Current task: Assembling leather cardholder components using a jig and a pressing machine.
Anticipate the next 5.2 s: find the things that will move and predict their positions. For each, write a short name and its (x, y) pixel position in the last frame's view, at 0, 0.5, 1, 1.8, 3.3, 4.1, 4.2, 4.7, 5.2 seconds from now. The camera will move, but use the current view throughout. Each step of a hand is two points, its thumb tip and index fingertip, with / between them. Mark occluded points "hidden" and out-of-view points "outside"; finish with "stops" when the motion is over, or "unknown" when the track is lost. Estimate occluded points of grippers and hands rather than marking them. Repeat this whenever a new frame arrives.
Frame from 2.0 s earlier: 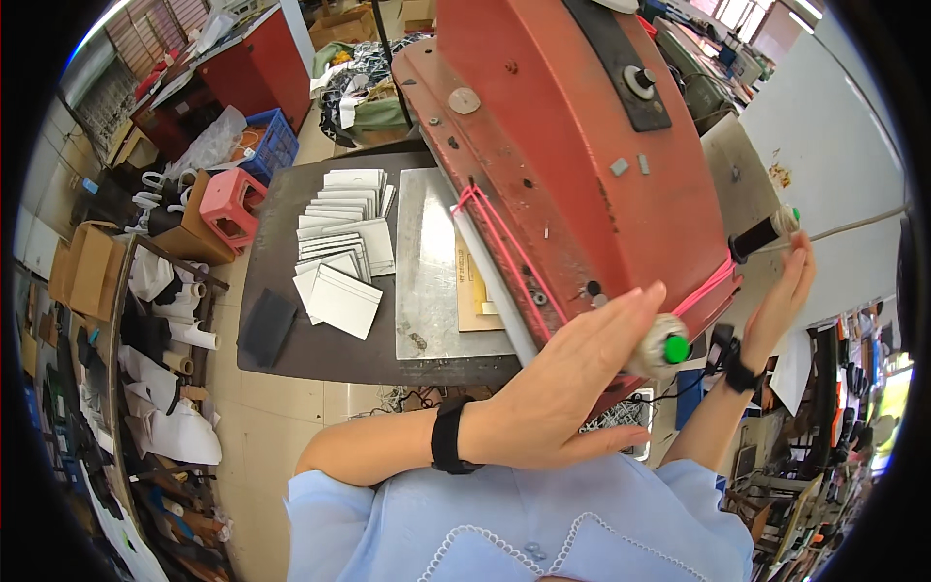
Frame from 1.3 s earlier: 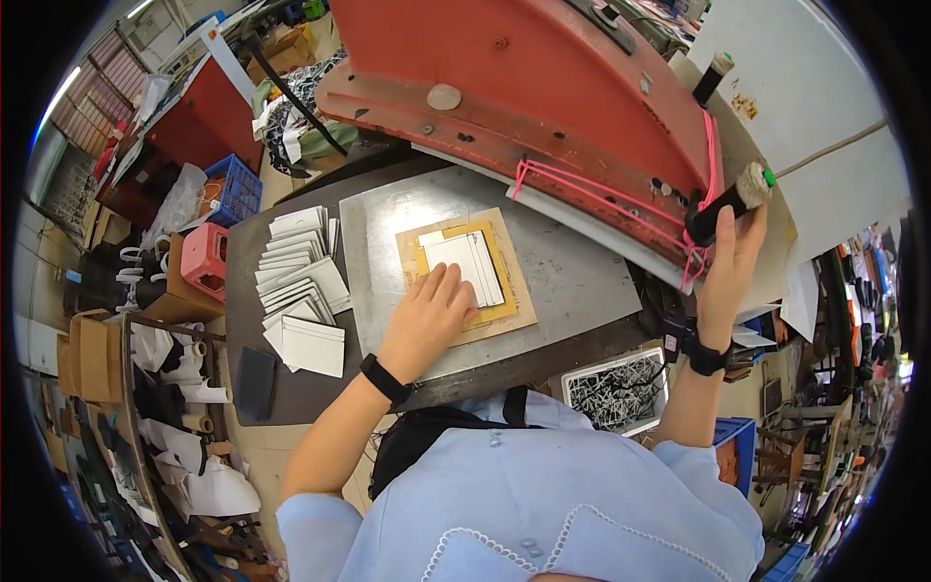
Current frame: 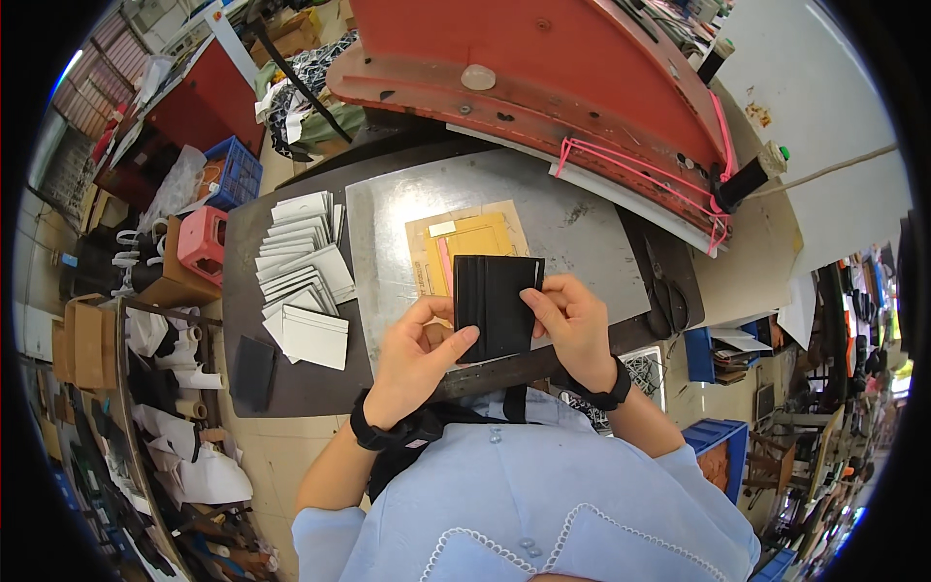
black cardholder with white backing: (496, 306) (493, 326) (500, 372) (466, 376) (420, 321) (377, 333) (375, 352) (428, 365) (433, 342)
thin leather trim strip: hidden (494, 305) (503, 374) hidden hidden hidden hidden hidden hidden
left hand: (474, 338)/(461, 303) (436, 302)/(451, 271) (458, 350)/(472, 353) (492, 331)/(500, 298) (359, 352)/(360, 334) (327, 372)/(324, 346) (337, 375)/(339, 346) (407, 371)/(402, 342) (387, 343)/(392, 325)
right hand: (529, 295)/(531, 299) (531, 329)/(528, 316) (536, 365)/(526, 356) (654, 375)/(657, 359) (457, 354)/(450, 335) (403, 365)/(377, 347) (410, 378)/(373, 366) (452, 338)/(445, 324) (474, 312)/(467, 310)

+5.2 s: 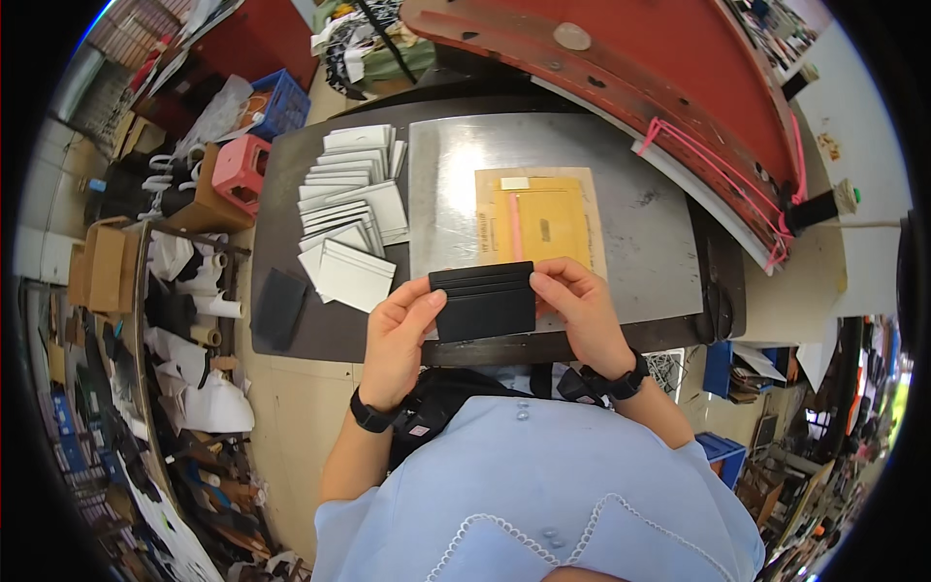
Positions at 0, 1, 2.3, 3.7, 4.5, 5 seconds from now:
black cardholder with white backing: (483, 301) (475, 359) (505, 351) (420, 298) (348, 297) (348, 316)
left hand: (439, 296)/(446, 277) (436, 364)/(437, 352) (465, 350)/(466, 351) (363, 322)/(365, 311) (302, 337)/(301, 328) (311, 347)/(307, 340)
right hand: (538, 278)/(528, 274) (510, 361)/(506, 347) (542, 353)/(537, 334) (486, 298)/(475, 271) (393, 283)/(382, 267) (379, 303)/(372, 290)

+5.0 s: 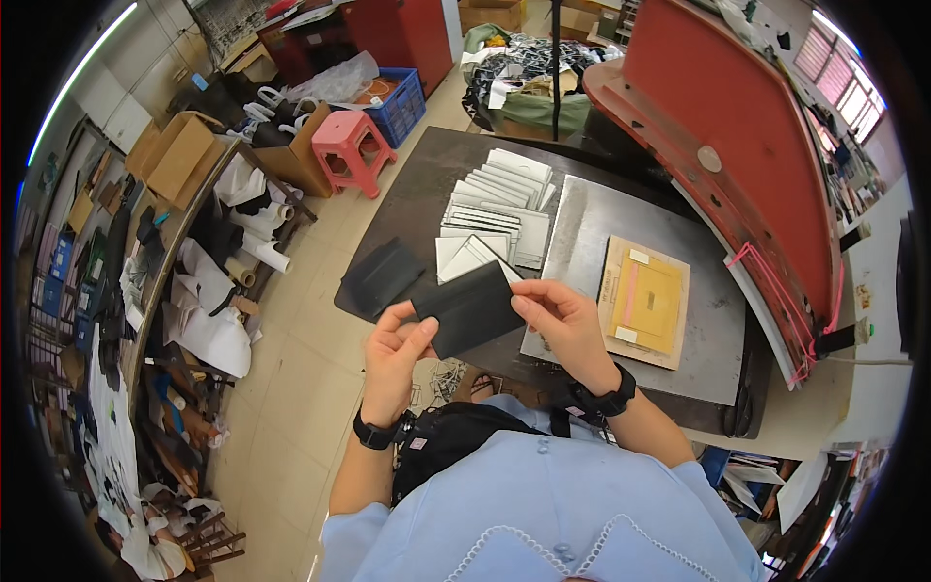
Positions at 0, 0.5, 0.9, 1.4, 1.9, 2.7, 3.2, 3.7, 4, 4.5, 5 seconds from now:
black cardholder with white backing: (468, 308) (382, 279) (390, 272) stops
black cardholder with white backing: (477, 259) (477, 259) (482, 281) (499, 277) (569, 320) (649, 296) stops
left hand: (433, 320)/(428, 312) (365, 296)/(353, 285) (362, 280)/(355, 269) (372, 289)/(348, 264) (526, 302)/(537, 297) (610, 313)/(623, 287) (612, 320)/(627, 293) (616, 305)/(632, 283) (619, 316)/(634, 282) stops
right hand: (519, 305)/(510, 293) (519, 320)/(519, 296) (516, 302)/(530, 273) (539, 294)/(544, 295) (610, 349)/(613, 331) (656, 315)/(660, 303) (653, 322)/(666, 297) stops

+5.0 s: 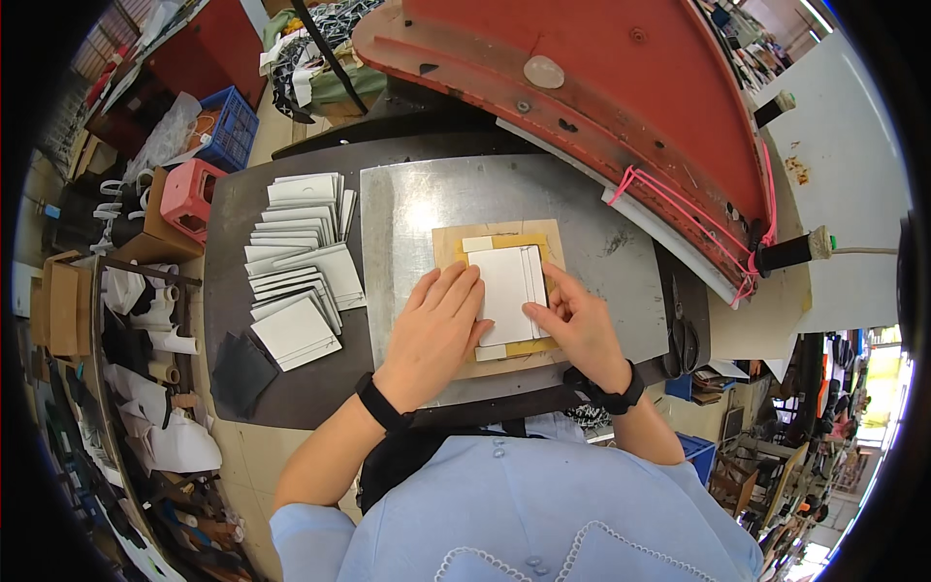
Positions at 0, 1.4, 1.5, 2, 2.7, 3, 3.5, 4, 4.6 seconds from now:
left hand: (483, 327)/(483, 284) (478, 333)/(493, 296) (478, 333)/(494, 297) (480, 330)/(497, 296) (477, 327)/(499, 300) (486, 326)/(503, 298) (486, 318)/(504, 294) (461, 296)/(494, 272) (515, 439)/(536, 423)
right hand: (530, 311)/(538, 264) (513, 322)/(514, 283) (515, 323)/(516, 284) (536, 335)/(539, 304) (532, 326)/(541, 298) (533, 328)/(531, 297) (519, 342)/(513, 307) (779, 251)/(798, 242) (757, 270)/(771, 255)

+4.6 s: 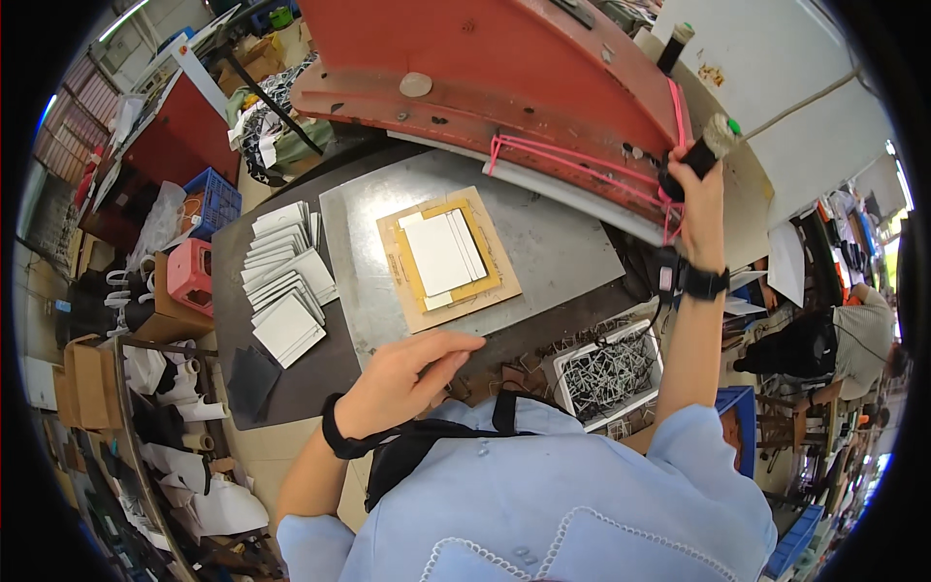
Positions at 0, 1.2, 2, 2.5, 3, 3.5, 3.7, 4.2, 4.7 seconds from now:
red swing-arm press head: (495, 76) (438, 177) (458, 167) (496, 126) (502, 83) (493, 65) stops
black cardholder with white backing: (445, 252) (445, 252) (445, 252) (445, 252) (445, 252) (441, 251) (442, 253) (443, 250) (467, 279)
left hand: (461, 363)/(476, 344) (268, 390)/(323, 362) (356, 417)/(399, 339) unknown
right hand: (674, 163)/(686, 146) (711, 170)/(680, 172) (735, 138)/(689, 120) (730, 220)/(640, 183) (744, 128)/(714, 112) (462, 287)/(454, 257) (452, 297)/(444, 271) (457, 298)/(440, 276) (500, 231)/(485, 217)

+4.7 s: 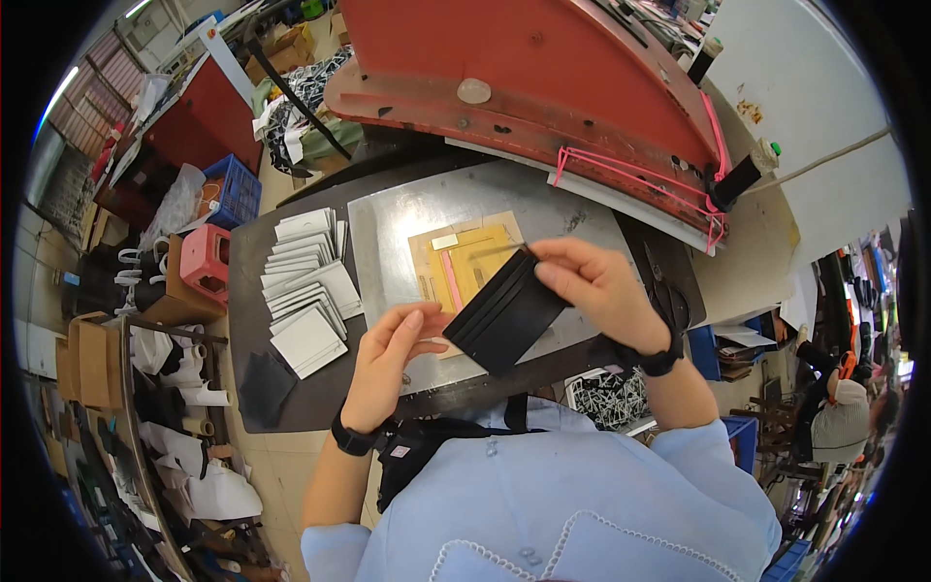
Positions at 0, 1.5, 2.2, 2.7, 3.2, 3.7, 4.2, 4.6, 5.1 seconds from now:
black cardholder with white backing: (506, 311) (476, 354) (398, 389) (272, 377) (265, 388) stops
black cardholder with white backing: (308, 343) (308, 343) (308, 343) (308, 343) (307, 341) (422, 327) (481, 278) stops
left hand: (422, 320)/(441, 310) (448, 355)/(447, 331) (377, 402)/(352, 371) (267, 376)/(244, 357) (306, 362)/(290, 347) (400, 341)/(402, 328) (451, 315)/(448, 282) (458, 318)/(457, 280) (456, 315)/(453, 274)
right hand: (546, 269)/(530, 250) (527, 359)/(516, 353) (436, 387)/(422, 372) (403, 392)/(390, 381) (443, 380)/(432, 371) (467, 337)/(460, 334) (515, 273)/(509, 266) (514, 277)/(511, 261) (513, 274)/(512, 258)

